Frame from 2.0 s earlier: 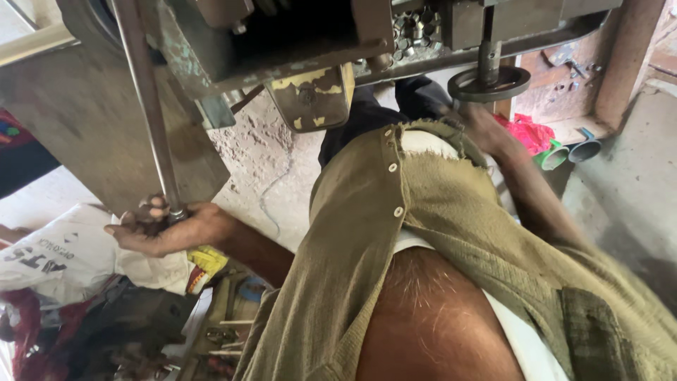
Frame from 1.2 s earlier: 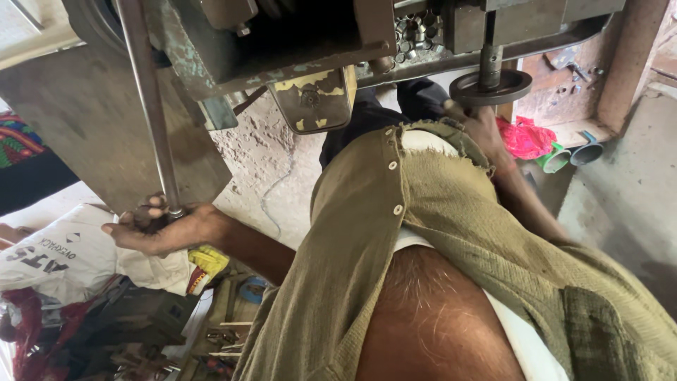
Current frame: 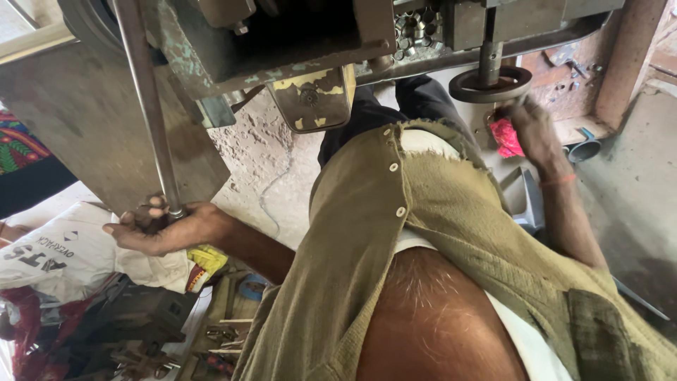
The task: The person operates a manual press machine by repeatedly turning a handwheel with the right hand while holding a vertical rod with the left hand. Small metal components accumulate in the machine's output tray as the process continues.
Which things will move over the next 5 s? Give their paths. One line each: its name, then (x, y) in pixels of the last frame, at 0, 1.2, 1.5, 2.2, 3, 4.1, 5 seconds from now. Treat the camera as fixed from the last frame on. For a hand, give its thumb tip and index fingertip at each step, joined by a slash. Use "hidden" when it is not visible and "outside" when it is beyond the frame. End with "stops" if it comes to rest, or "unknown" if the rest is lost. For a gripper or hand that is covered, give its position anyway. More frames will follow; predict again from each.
right hand: (499, 105)/(489, 104) (540, 84)/(504, 82) (555, 70)/(506, 81) (496, 112)/(487, 115) (488, 88)/(484, 79) (466, 96)/(469, 92) (460, 108)/(458, 96)

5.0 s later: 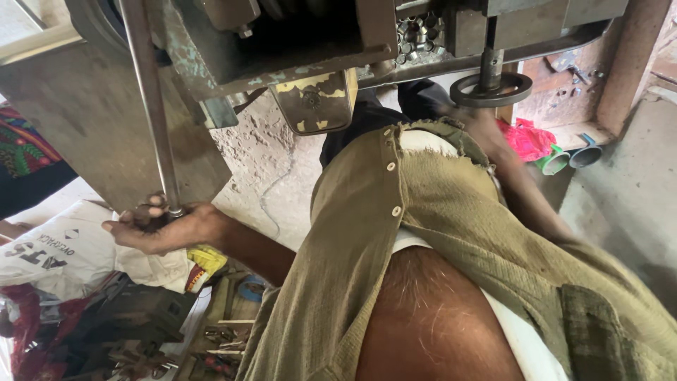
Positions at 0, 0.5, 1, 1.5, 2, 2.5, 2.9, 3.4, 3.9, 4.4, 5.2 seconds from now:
left hand: (110, 235)/(121, 217) (118, 231)/(125, 214) (111, 236)/(126, 217) (109, 230)/(126, 213) (124, 237)/(129, 218) (112, 239)/(128, 220) (114, 238)/(129, 219) (115, 237)/(126, 216) (140, 214)/(120, 217) (125, 229)/(127, 212) (115, 234)/(122, 214)
right hand: (463, 109)/(460, 96) (501, 91)/(482, 106) (563, 76)/(515, 89) (500, 92)/(494, 95) (475, 94)/(481, 80) (474, 95)/(474, 91) (552, 79)/(510, 81) (554, 76)/(508, 84) (459, 96)/(462, 94) (471, 102)/(468, 93) (466, 101)/(459, 102)

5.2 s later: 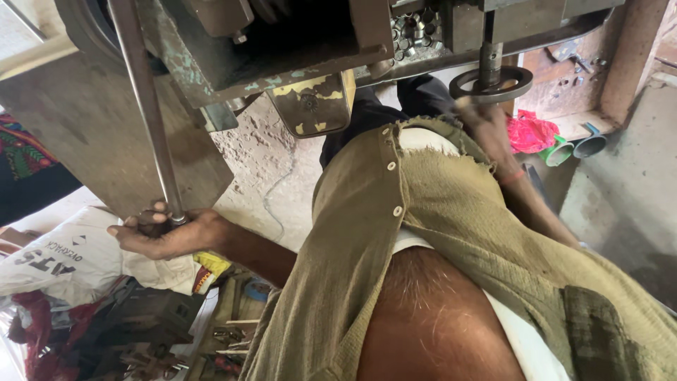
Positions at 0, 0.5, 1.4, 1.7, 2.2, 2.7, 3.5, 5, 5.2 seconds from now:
left hand: (121, 240)/(127, 220) (123, 239)/(124, 218) (131, 237)/(129, 225) (123, 243)/(127, 223) (120, 241)/(125, 221) (134, 238)/(122, 222) (124, 238)/(128, 221) (123, 246)/(128, 219) (119, 242)/(130, 220)
right hand: (467, 99)/(460, 100) (567, 74)/(517, 97) (461, 109)/(460, 91) (473, 99)/(461, 95) (467, 99)/(465, 106) (563, 72)/(514, 89) (504, 99)/(495, 98) (554, 64)/(508, 69) (551, 69)/(511, 77)

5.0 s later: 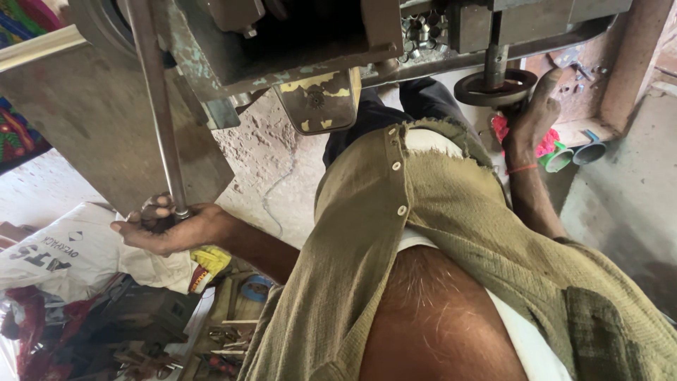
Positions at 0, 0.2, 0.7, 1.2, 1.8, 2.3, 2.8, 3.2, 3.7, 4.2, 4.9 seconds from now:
left hand: (124, 241)/(129, 214) (121, 237)/(131, 216) (117, 235)/(134, 216) (124, 232)/(136, 214) (115, 237)/(132, 215) (115, 235)/(134, 216) (115, 236)/(133, 214) (116, 233)/(132, 217) (117, 234)/(134, 216) (117, 238)/(136, 218) (133, 226)/(135, 219)
right hand: (556, 70)/(511, 75) (553, 75)/(514, 82) (510, 95)/(502, 97) (472, 94)/(473, 93) (478, 94)/(469, 98) (561, 71)/(514, 87) (467, 98)/(468, 104) (468, 121)/(464, 122) (474, 111)/(476, 96) (513, 89)/(490, 93) (512, 90)/(493, 92)

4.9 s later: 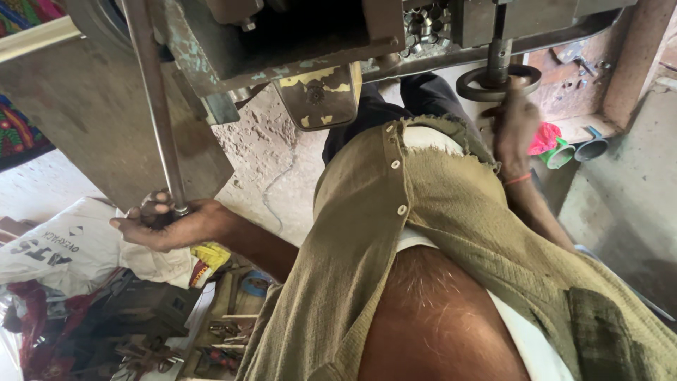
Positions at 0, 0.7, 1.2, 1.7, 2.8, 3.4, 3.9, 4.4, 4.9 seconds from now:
left hand: (130, 222)/(133, 215) (136, 228)/(119, 215) (113, 230)/(132, 214) (116, 231)/(132, 211) (126, 231)/(127, 212) (117, 230)/(134, 213) (119, 234)/(134, 212) (119, 232)/(132, 212) (128, 231)/(115, 218)
right hand: (515, 84)/(496, 86) (476, 93)/(468, 86) (498, 89)/(492, 78) (554, 77)/(512, 82) (469, 108)/(463, 106) (501, 89)/(494, 80) (556, 76)/(515, 75) (495, 88)/(481, 91) (479, 111)/(472, 109)

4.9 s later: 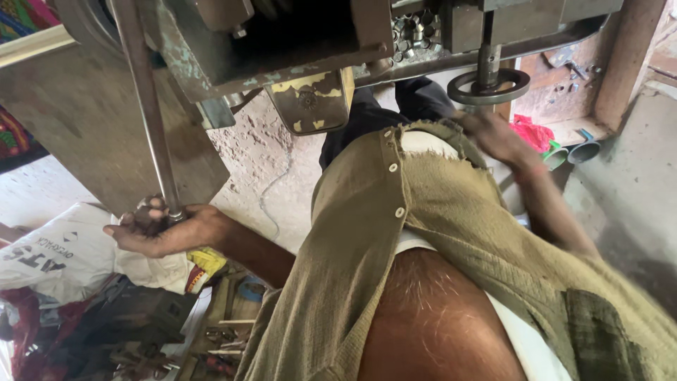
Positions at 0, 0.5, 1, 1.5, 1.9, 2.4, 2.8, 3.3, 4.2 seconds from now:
left hand: (122, 233)/(109, 220) (111, 237)/(124, 214) (112, 238)/(126, 217) (112, 238)/(124, 214) (137, 213)/(118, 212) (128, 225)/(127, 211) (107, 234)/(127, 216) (114, 235)/(124, 210) (114, 231)/(125, 210)
right hand: (476, 111)/(468, 109) (467, 109)/(464, 97) (510, 89)/(485, 100) (564, 74)/(508, 81) (462, 98)/(462, 92) (474, 98)/(467, 88) (473, 100)/(473, 87) (524, 83)/(495, 91) (475, 91)/(470, 89)

